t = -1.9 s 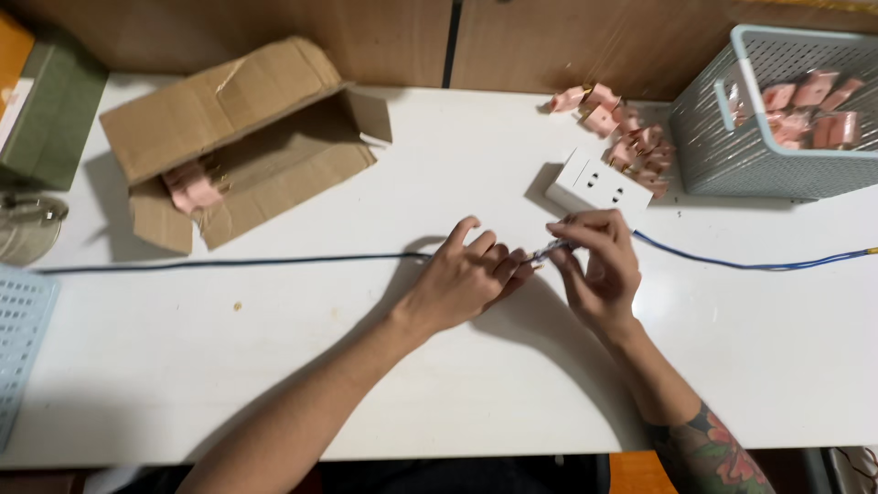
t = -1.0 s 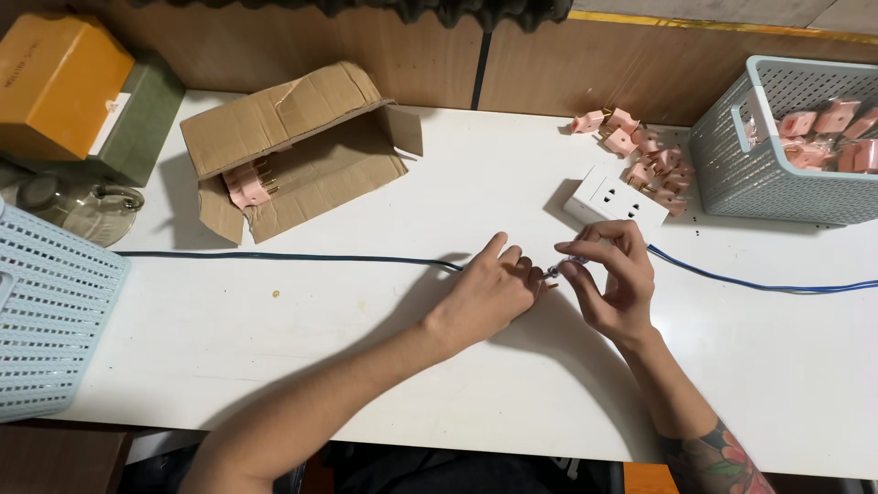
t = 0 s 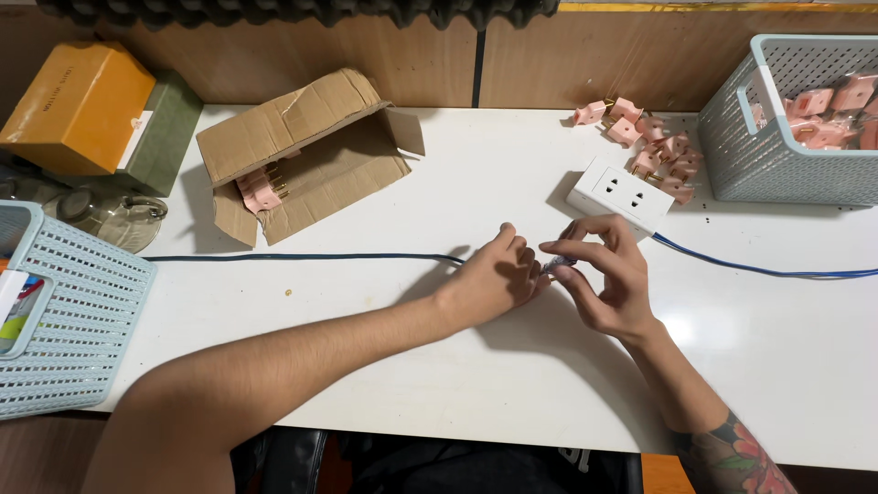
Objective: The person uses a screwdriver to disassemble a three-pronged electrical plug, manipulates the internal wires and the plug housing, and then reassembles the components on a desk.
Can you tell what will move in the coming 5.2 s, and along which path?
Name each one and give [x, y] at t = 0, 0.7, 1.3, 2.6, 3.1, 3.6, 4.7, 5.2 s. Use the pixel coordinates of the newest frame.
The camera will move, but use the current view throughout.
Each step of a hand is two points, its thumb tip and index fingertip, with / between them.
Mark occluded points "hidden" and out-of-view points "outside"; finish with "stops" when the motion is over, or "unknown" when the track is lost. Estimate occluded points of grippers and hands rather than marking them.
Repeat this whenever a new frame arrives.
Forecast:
clear-handled screwdriver: [557, 265] [562, 261] [613, 195] [599, 208] [574, 216] [569, 211] hidden [585, 212]
dark blue cable: [309, 257] [309, 258] [306, 254] [295, 248] [301, 251] [388, 246] [384, 256] [376, 252]
left hand: [508, 288]/[529, 272] [535, 294]/[518, 275] [535, 306]/[520, 264] [538, 287]/[528, 279] [527, 276]/[523, 275] [535, 307]/[533, 281] [526, 300]/[521, 287] [532, 297]/[539, 275]
right hand: [561, 264]/[551, 245] [554, 261]/[548, 240] [644, 187]/[658, 163] [630, 191]/[643, 170] [600, 198]/[610, 176] [573, 243]/[563, 232] [543, 249]/[513, 231] [578, 221]/[570, 202]

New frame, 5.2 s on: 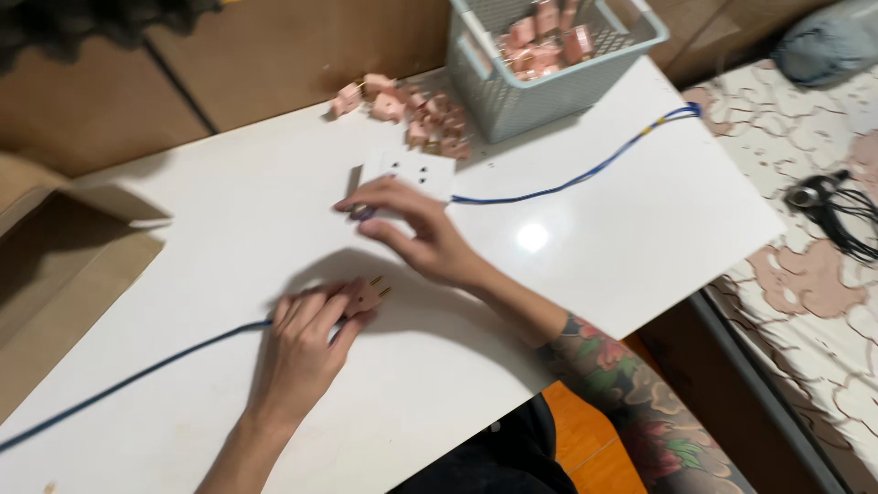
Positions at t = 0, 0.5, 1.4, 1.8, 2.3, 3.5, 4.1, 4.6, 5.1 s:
clear-handled screwdriver: [362, 213] [379, 246] [366, 268] [352, 280] [353, 283] [398, 204] [370, 268] [377, 259] [382, 274]
pink plug body with brass prongs: [361, 296] [366, 299] [361, 300] [363, 303] [362, 302] [356, 292] [344, 285] [338, 282] [300, 256]
pink plug cover: hidden hidden hidden hidden hidden hidden hidden [345, 277] [336, 294]
dark blue cable: [137, 376] [34, 433] [65, 412] [71, 412] [107, 394] [60, 410] [55, 415] [42, 442] [7, 452]
left hand: [367, 312]/[363, 287] [376, 304]/[366, 293] [376, 314]/[370, 287] [376, 315]/[366, 295] [376, 313]/[364, 302] [363, 310]/[343, 258] [354, 309]/[330, 254] [358, 304]/[334, 261] [294, 274]/[281, 265]
right hand: [359, 225]/[343, 208] [387, 239]/[363, 219] [370, 273]/[362, 248] [358, 281]/[325, 255] [355, 293]/[331, 266] [398, 211]/[374, 173] [348, 309]/[347, 265] [345, 287]/[345, 264] [354, 290]/[350, 283]

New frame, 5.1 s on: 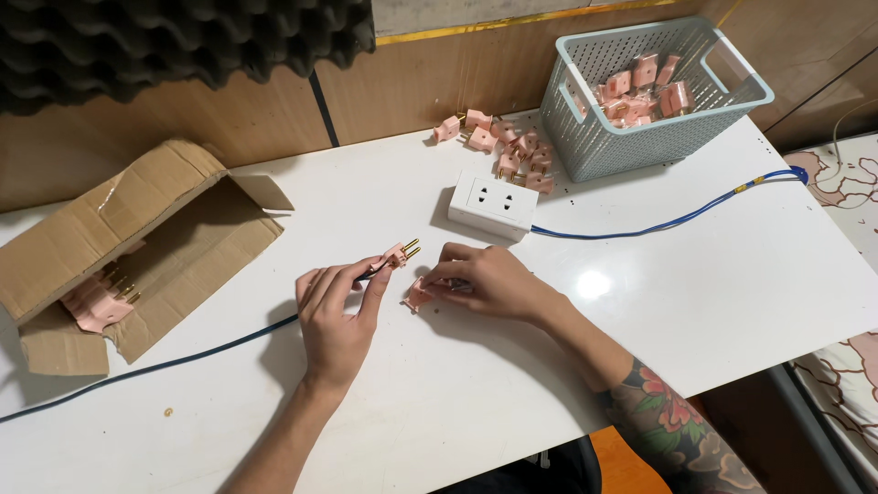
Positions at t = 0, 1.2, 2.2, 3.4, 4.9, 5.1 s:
clear-handled screwdriver: [460, 285] [470, 298] [461, 263] [445, 273] [443, 286] [443, 286]
pink plug body with brass prongs: [397, 255] [366, 248] [413, 285] [435, 311] stops
pink plug cover: [417, 295] [425, 261] [438, 244] stops
dark blue cable: [171, 362] [167, 364] [172, 368] [185, 372] stops
left hand: [389, 269]/[381, 260] [350, 259]/[346, 259] [403, 286]/[395, 289] [448, 323]/[434, 306] stops
right hand: [433, 295]/[430, 288] [464, 312]/[446, 311] [455, 265]/[442, 248] [434, 285]/[429, 260] [436, 301]/[429, 280] [443, 286]/[422, 279]

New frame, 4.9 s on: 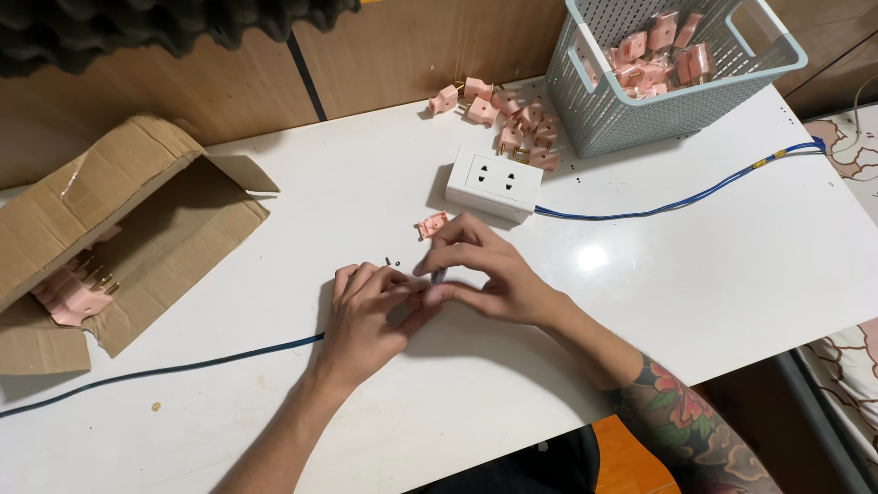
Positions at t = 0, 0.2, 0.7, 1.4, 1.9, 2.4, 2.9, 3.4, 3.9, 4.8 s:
clear-handled screwdriver: [438, 276] [437, 278] [438, 275] [437, 273] [451, 254] [456, 238] [442, 255] stops
left hand: [438, 305]/[425, 296] [440, 306]/[425, 295] [440, 304]/[426, 293] [439, 307]/[429, 290] [432, 299]/[424, 280] [372, 272]/[366, 263] [431, 312]/[416, 289] [429, 306]/[414, 292] [431, 310]/[412, 292] [432, 313]/[411, 291]
right hand: [430, 292]/[422, 270] [438, 277]/[414, 271] [438, 273]/[414, 264] [437, 279]/[413, 252] [449, 262]/[445, 224] [458, 234]/[456, 193] [430, 264]/[421, 229] [433, 267]/[419, 243] [429, 280]/[418, 242] [439, 263]/[419, 234]

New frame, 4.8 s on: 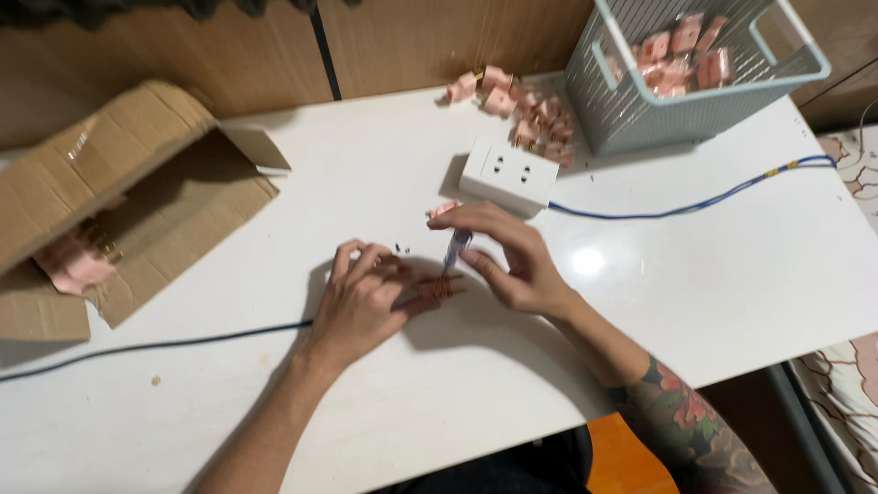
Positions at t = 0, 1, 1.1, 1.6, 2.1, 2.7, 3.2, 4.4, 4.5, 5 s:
clear-handled screwdriver: [457, 246] [456, 250] [456, 248] [460, 243] [456, 237] hidden hidden hidden [505, 214] [517, 209]
dark blue cable: [167, 344] [168, 342] [166, 343] [162, 342] [163, 345] [181, 344] [184, 344] [182, 328] [199, 323] [199, 323]
left hand: [440, 302]/[420, 279] [436, 295]/[417, 281] [437, 295]/[415, 280] [432, 297]/[414, 277] [428, 299]/[411, 290] [428, 293]/[418, 287] [426, 289]/[414, 283] [375, 244]/[366, 237] [398, 266]/[375, 249] [435, 282]/[426, 259]
right hand: [457, 250]/[438, 220] [451, 258]/[441, 226] [454, 249]/[435, 219] [466, 239]/[443, 212] [468, 239]/[451, 200] [451, 285]/[450, 277] [448, 304]/[448, 275] [477, 231]/[462, 215] [492, 219]/[479, 194] [500, 213]/[497, 187]

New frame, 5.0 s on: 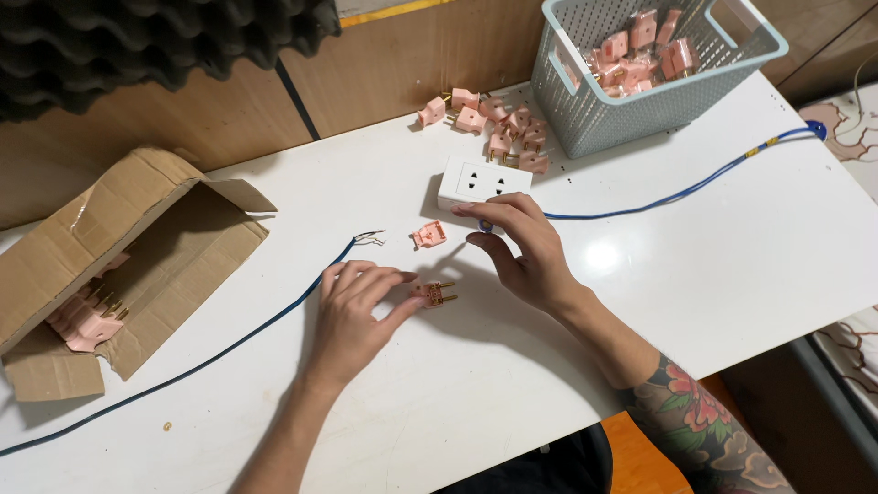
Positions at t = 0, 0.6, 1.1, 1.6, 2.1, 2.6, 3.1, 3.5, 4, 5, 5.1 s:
clear-handled screwdriver: [486, 225] [479, 240] [458, 261] [456, 265] [455, 267] [453, 271] [423, 279] [410, 281] [418, 275] [422, 281] [422, 281]
left hand: [422, 302]/[411, 281] [440, 307]/[427, 287] [442, 308]/[428, 291] [443, 308]/[430, 289] [442, 309]/[431, 288] [443, 308]/[429, 291] [436, 305]/[421, 294] [431, 305]/[416, 299] stops
right hand: [471, 230]/[462, 207] [471, 248]/[461, 215] [456, 265]/[449, 240] [458, 266]/[453, 242] [459, 268]/[454, 244] [458, 274]/[448, 251] [430, 275]/[402, 262] [408, 286]/[386, 272] [416, 283]/[408, 263] [416, 283]/[412, 274] [418, 291]/[400, 270]

